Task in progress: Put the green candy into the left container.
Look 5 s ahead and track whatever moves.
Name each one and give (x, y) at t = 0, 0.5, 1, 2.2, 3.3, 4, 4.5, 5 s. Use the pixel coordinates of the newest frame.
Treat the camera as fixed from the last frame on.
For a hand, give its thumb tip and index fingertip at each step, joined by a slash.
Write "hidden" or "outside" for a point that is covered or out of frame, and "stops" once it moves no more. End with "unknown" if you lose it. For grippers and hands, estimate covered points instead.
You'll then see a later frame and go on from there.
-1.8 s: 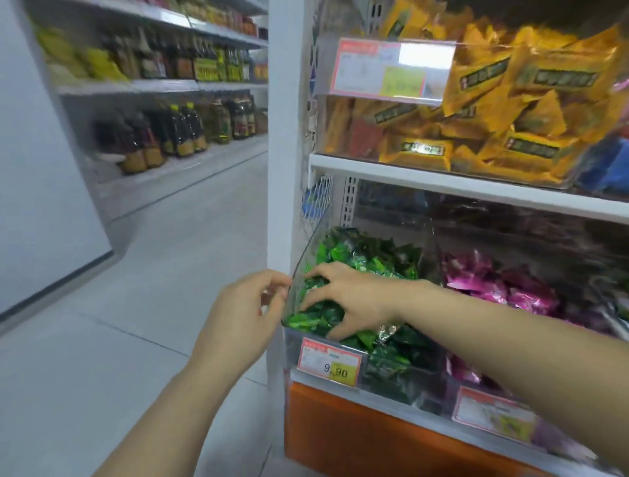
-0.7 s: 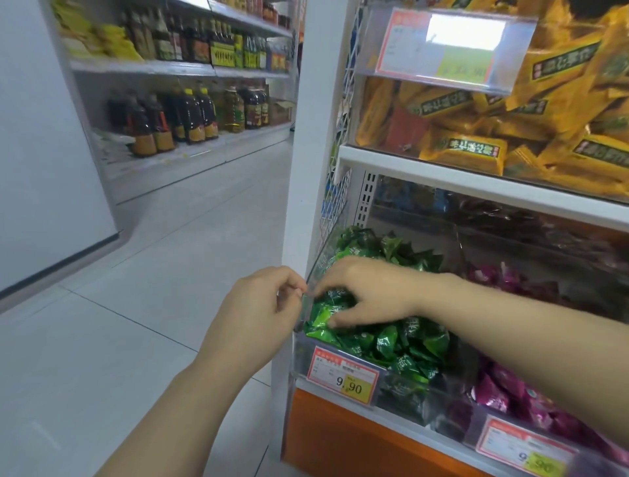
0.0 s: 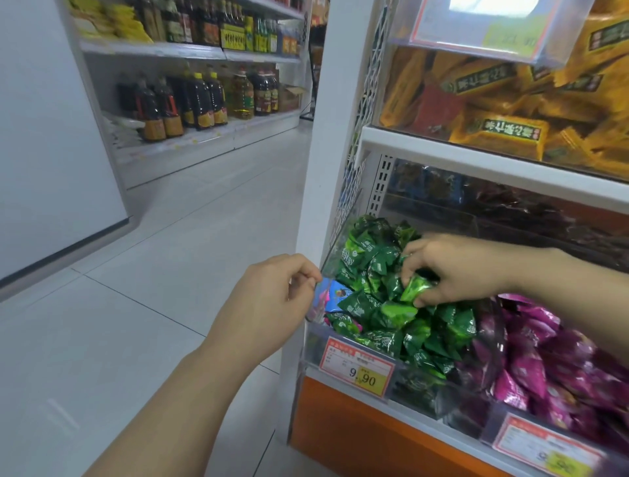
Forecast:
blue and green wrapped candy: (334, 294) (334, 294) (334, 294) (341, 300) (297, 263) (306, 269) (303, 267) (325, 267)
left hand: (308, 278)/(322, 285) (308, 278)/(321, 285) (308, 276)/(322, 282) (311, 279)/(325, 283) (303, 262)/(307, 255) (309, 266)/(313, 258) (307, 266)/(310, 258) (326, 265)/(330, 255)
right hand: (406, 304)/(394, 283) (412, 272)/(406, 252) (356, 312)/(331, 282) (339, 307)/(336, 286) (356, 350)/(319, 317) (455, 338)/(407, 351) (329, 387)/(316, 346) (343, 332)/(329, 315)

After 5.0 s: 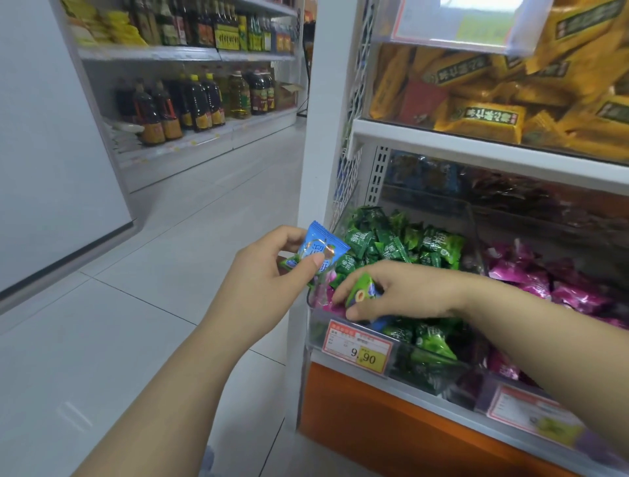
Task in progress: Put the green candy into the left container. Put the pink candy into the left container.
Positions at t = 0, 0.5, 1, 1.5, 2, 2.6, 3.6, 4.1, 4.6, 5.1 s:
blue and green wrapped candy: (320, 248) (462, 283) outside outside hidden hidden hidden hidden hidden hidden
blue and green wrapped candy: (365, 294) (526, 297) outside outside hidden hidden hidden hidden hidden hidden
pink wrapped candy: (331, 303) (331, 303) (331, 303) (331, 303) (331, 303) (331, 303) (331, 303) (336, 287) (324, 233) (285, 222)
left hand: (324, 252)/(327, 242) (465, 293)/(456, 258) outside outside outside (454, 293)/(487, 289) (310, 266)/(326, 265) (311, 265)/(326, 265) (338, 250)/(332, 224) (303, 227)/(301, 215)
right hand: (343, 314)/(330, 300) (477, 294)/(458, 262) outside outside outside (592, 302)/(573, 293) (353, 301)/(332, 283) (334, 296)/(340, 293) (340, 255)/(333, 238) (333, 279)/(329, 261)

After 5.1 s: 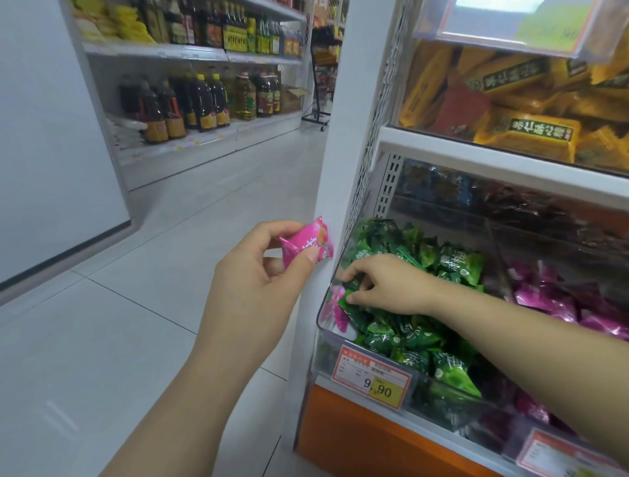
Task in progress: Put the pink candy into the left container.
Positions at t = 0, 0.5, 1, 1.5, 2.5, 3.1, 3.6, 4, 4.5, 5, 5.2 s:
pink wrapped candy: (308, 244) (302, 247) (301, 244) (304, 243) (588, 330) (575, 345) hidden hidden hidden hidden hidden
pink wrapped candy: (336, 308) (336, 308) (336, 308) (342, 305) outside (614, 334) hidden hidden hidden hidden hidden
pile of green wrapped candies: (413, 305) (415, 306) (417, 304) (417, 304) (417, 304) (417, 304) (408, 302) (401, 300) (404, 310) (409, 303) (409, 303)
left hand: (320, 245)/(318, 231) (316, 246)/(313, 232) (315, 242)/(312, 227) (316, 242)/(312, 225) (615, 340)/(597, 298) (486, 297)/(497, 278) (333, 304)/(356, 305) (334, 289)/(348, 289) (339, 285)/(351, 293) stops
right hand: (344, 297)/(339, 276) (343, 319)/(362, 318) (330, 306)/(349, 292) (338, 298)/(350, 300) outside (623, 330)/(603, 313) (415, 340)/(404, 355) (381, 327)/(364, 332) (401, 302)/(358, 282) (367, 372)/(326, 352) (368, 334)/(358, 331)

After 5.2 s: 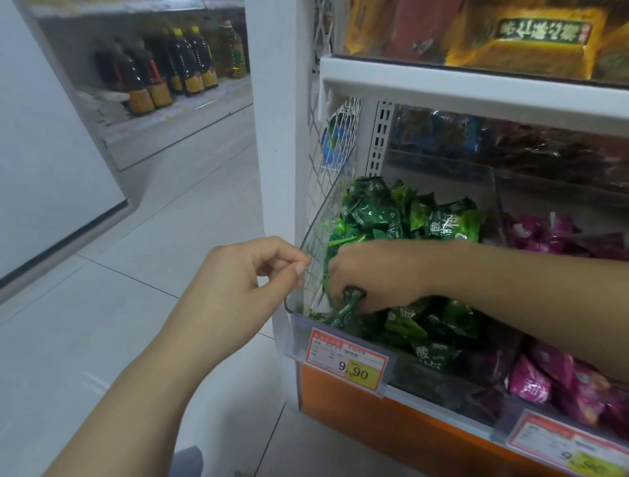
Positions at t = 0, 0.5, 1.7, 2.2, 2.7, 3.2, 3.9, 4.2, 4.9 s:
pile of green wrapped candies: (401, 270) (396, 275) (385, 271) (393, 272) (385, 272) (391, 272) (392, 274) (387, 271) (378, 260)
left hand: (300, 265)/(313, 274) (300, 266)/(312, 275) (405, 303)/(400, 289) (384, 312)/(389, 301) (442, 238)/(431, 201) (442, 307)/(437, 270) (417, 326)/(430, 277) (435, 286)/(429, 226) (451, 314)/(459, 275)
right hand: (350, 310)/(340, 306) (380, 261)/(360, 240) (500, 284)/(477, 266) (498, 281)/(476, 266) (496, 279)/(477, 264) (495, 280)/(476, 267) (496, 282)/(476, 268) (495, 281)/(476, 268) outside

